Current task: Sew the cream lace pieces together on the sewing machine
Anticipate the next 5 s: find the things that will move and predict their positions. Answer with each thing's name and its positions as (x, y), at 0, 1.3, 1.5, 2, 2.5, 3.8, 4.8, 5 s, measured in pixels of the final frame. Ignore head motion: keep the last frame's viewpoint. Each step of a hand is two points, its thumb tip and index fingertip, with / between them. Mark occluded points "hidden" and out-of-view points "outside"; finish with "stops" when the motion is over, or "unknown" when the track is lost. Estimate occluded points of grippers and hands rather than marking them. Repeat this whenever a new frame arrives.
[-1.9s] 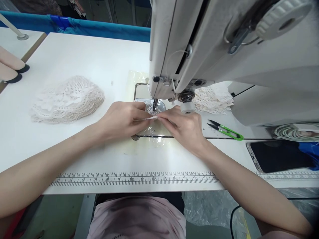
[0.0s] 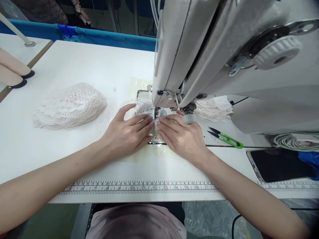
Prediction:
cream lace piece: (151, 114) (153, 111) (153, 111) (153, 108) (153, 109) (156, 129) (157, 125) (157, 124)
left hand: (152, 134)/(157, 127) (153, 131)/(159, 119) (153, 131)/(158, 119) (154, 132)/(157, 118) (155, 131)/(157, 118) (146, 127)/(156, 127) (146, 129)/(156, 128) (146, 131)/(156, 129)
right hand: (160, 129)/(158, 124) (161, 125)/(160, 118) (160, 125)/(160, 119) (160, 125)/(160, 119) (160, 125)/(161, 121) (161, 128)/(160, 118) (164, 128)/(158, 121) (168, 130)/(157, 128)

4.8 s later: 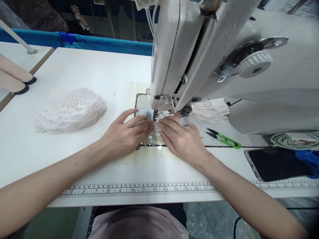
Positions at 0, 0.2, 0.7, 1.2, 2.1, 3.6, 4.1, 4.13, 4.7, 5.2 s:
cream lace piece: (157, 127) (156, 126) (156, 125) (156, 122) (157, 120) (156, 118) (164, 143) (165, 146) (155, 152) (84, 213)
left hand: (145, 131)/(156, 131) (146, 133)/(156, 131) (147, 133)/(155, 129) (145, 129)/(155, 126) (145, 128)/(155, 126) (146, 125)/(153, 118) (151, 136)/(156, 132) (151, 137)/(154, 135) (141, 172)/(138, 175) (76, 204)/(87, 188)
right hand: (163, 130)/(157, 124) (167, 132)/(157, 130) (167, 132)/(157, 130) (167, 131)/(156, 127) (168, 130)/(157, 128) (166, 127)/(159, 120) (161, 142)/(156, 134) (161, 145)/(156, 135) (149, 154)/(145, 158) (101, 190)/(73, 197)

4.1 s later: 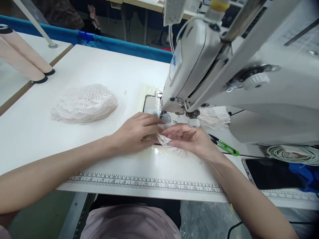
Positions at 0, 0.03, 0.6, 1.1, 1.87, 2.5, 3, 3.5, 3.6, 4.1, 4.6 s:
cream lace piece: (169, 142) (171, 144) (165, 146) (110, 185) (91, 99) (86, 101) stops
cream lace piece: hidden hidden hidden hidden hidden hidden (198, 112) (177, 140) (168, 153) (160, 165) (160, 156)
left hand: (159, 135)/(163, 131) (159, 135)/(162, 134) (155, 160)/(151, 164) (99, 181)/(104, 171) (75, 87)/(78, 87) (67, 85)/(71, 77) (168, 155)/(169, 148) (157, 138)/(153, 140) (159, 141)/(151, 140) (158, 146)/(155, 143) (156, 135)/(154, 138)
right hand: (167, 140)/(163, 133) (168, 143)/(163, 134) (157, 149)/(153, 153) (121, 172)/(99, 174) (103, 88)/(98, 87) (130, 125)/(121, 123) (207, 104)/(207, 107) (171, 151)/(175, 156) (153, 167)/(157, 170) (163, 147)/(165, 146) (167, 142)/(165, 139)

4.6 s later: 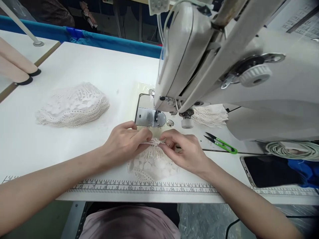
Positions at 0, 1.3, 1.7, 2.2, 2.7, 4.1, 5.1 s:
cream lace piece: (154, 159) (155, 153) (156, 152) (157, 142) (157, 140) (160, 129) (157, 134)
left hand: (149, 137)/(147, 139) (150, 139)/(152, 132) (151, 144)/(158, 137) (153, 137)/(159, 128) (153, 136)/(160, 127) (148, 138)/(145, 139) (150, 143)/(156, 139)
right hand: (161, 143)/(159, 140) (159, 131)/(156, 131) (162, 132)/(161, 129) (162, 130)/(161, 123) (162, 129)/(161, 121) (167, 140)/(167, 139) (164, 142)/(160, 143)

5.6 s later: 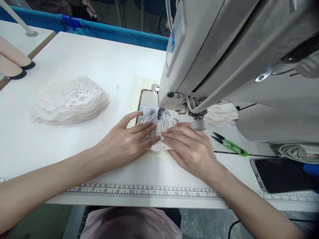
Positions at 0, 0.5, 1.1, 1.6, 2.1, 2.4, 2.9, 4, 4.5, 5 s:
cream lace piece: (159, 130) (163, 125) (162, 122) (161, 125) (160, 124) (160, 123) (159, 116) (157, 111) (156, 109) (156, 108)
left hand: (149, 143)/(161, 137) (150, 133)/(161, 127) (157, 126)/(161, 128) (156, 138)/(160, 135) (155, 143)/(161, 135) (154, 138)/(162, 130) (156, 133)/(162, 124) (154, 134)/(160, 127) (156, 132)/(159, 123) (156, 130)/(160, 122)
right hand: (168, 142)/(162, 141) (171, 132)/(162, 132) (172, 125)/(162, 124) (168, 134)/(161, 134) (168, 136)/(162, 135) (168, 133)/(162, 132) (167, 128)/(162, 125) (165, 133)/(161, 127) (165, 131)/(162, 123) (164, 130)/(163, 120)

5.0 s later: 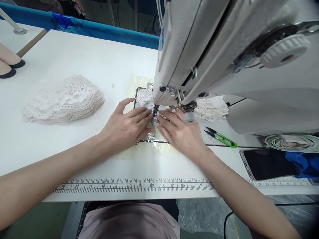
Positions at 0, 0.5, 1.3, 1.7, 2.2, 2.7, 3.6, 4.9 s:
cream lace piece: (152, 105) (151, 101) (147, 126) (151, 132) (154, 131) (153, 130) (155, 122) (155, 120)
left hand: (152, 126)/(156, 118) (152, 126)/(156, 117) (143, 122)/(150, 119) (148, 126)/(155, 121) (155, 135)/(158, 120) (156, 135)/(157, 120) (151, 135)/(155, 131) (149, 131)/(157, 125)
right hand: (160, 126)/(158, 116) (160, 126)/(159, 116) (164, 129)/(155, 126) (164, 128)/(160, 130) (162, 124)/(160, 119) (161, 125)/(161, 114) (160, 137)/(157, 127) (167, 128)/(157, 128)

